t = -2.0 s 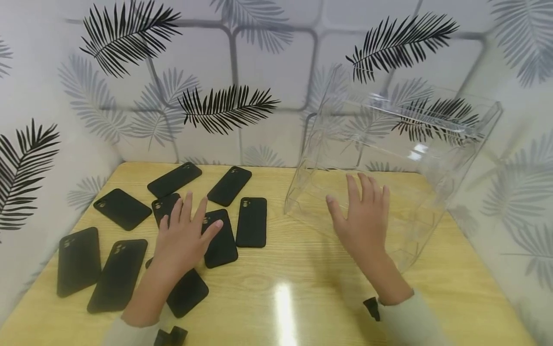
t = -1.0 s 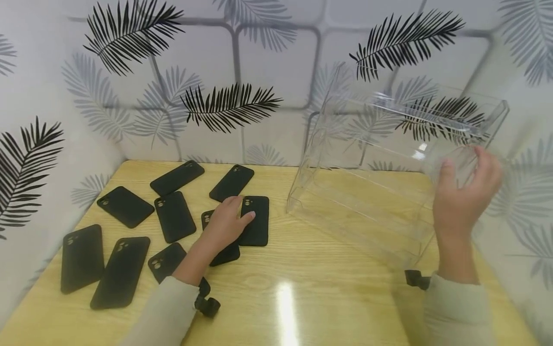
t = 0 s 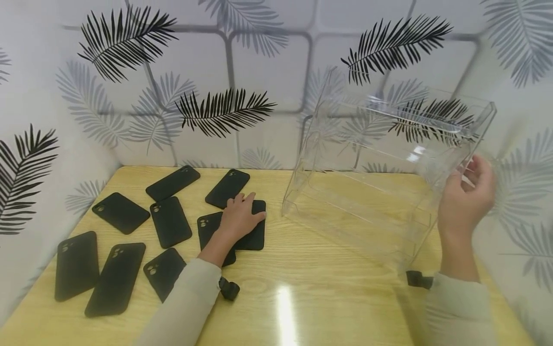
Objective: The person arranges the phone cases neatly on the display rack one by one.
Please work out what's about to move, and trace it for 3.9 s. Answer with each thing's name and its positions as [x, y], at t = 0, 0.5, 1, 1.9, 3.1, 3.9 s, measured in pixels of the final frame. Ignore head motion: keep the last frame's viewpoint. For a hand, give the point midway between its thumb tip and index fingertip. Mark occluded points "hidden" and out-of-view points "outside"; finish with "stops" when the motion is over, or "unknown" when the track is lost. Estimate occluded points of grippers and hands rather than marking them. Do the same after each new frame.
black phone case: [251, 225] [250, 224] [253, 220] [290, 177] [421, 111] [443, 115]
left hand: [263, 200] [266, 202] [267, 195] [302, 154] [428, 93] [450, 98]

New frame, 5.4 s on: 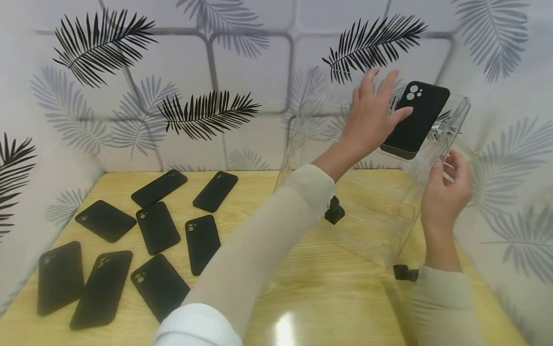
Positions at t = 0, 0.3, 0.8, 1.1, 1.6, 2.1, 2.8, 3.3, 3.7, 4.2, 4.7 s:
black phone case: [204, 244] [204, 244] [204, 244] [204, 244] [204, 244] [204, 244] [207, 245] [211, 244] [212, 244] [215, 244] [221, 234]
left hand: [397, 96] [374, 106] [314, 137] [279, 159] [240, 182] [217, 203] [225, 220] [230, 221] [233, 218] [237, 214] [242, 205]

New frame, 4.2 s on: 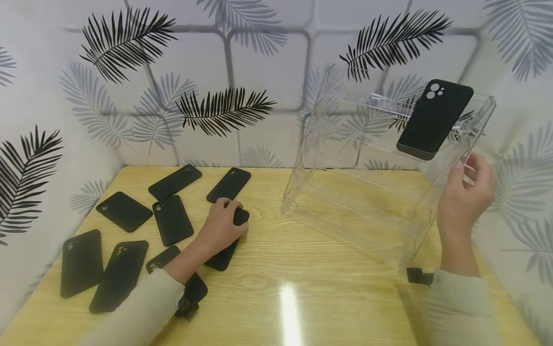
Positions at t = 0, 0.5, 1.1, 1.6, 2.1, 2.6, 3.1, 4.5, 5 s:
black phone case: [227, 238] [234, 229] [272, 194] [311, 165] [346, 130] [382, 99] [397, 98] [393, 110] [393, 110]
left hand: [249, 211] [255, 202] [289, 169] [326, 142] [359, 107] [387, 78] [402, 79] [387, 96] [347, 127]

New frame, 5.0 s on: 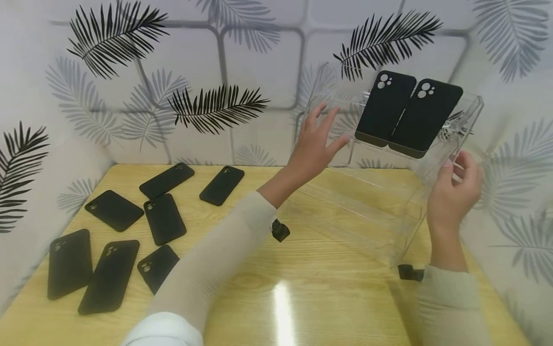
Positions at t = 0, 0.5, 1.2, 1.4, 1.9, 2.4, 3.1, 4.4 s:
black phone case: [222, 185] [222, 185] [222, 185] [224, 186] [224, 186] [225, 187] [225, 186] [253, 154]
left hand: [341, 125] [296, 151] [250, 170] [246, 170] [246, 168] [247, 173] [244, 171] [269, 134]

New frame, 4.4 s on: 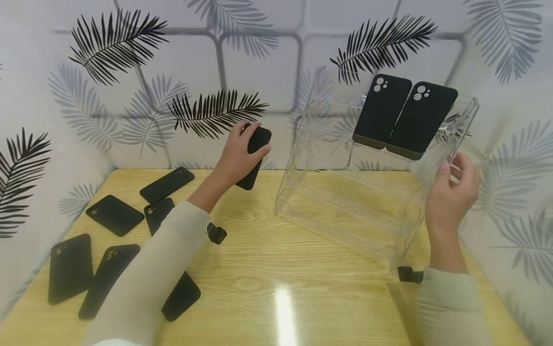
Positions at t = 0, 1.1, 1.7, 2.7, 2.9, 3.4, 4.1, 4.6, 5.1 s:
black phone case: [251, 158] [323, 91] [347, 76] [347, 102] stops
left hand: [268, 137] [330, 70] [353, 59] [356, 82] [356, 82] [358, 81] [327, 110] [280, 150] [238, 182]

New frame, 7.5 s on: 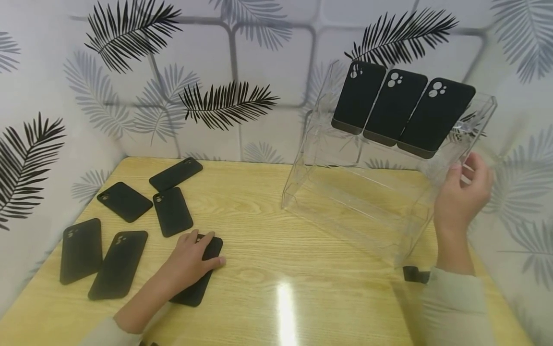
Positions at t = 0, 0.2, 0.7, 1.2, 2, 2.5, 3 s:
black phone case: [195, 270] [195, 270] [197, 262] [208, 250] [251, 217] [301, 191] [348, 163]
left hand: [226, 240] [224, 240] [220, 229] [230, 219] [268, 192] [312, 168] [355, 141]

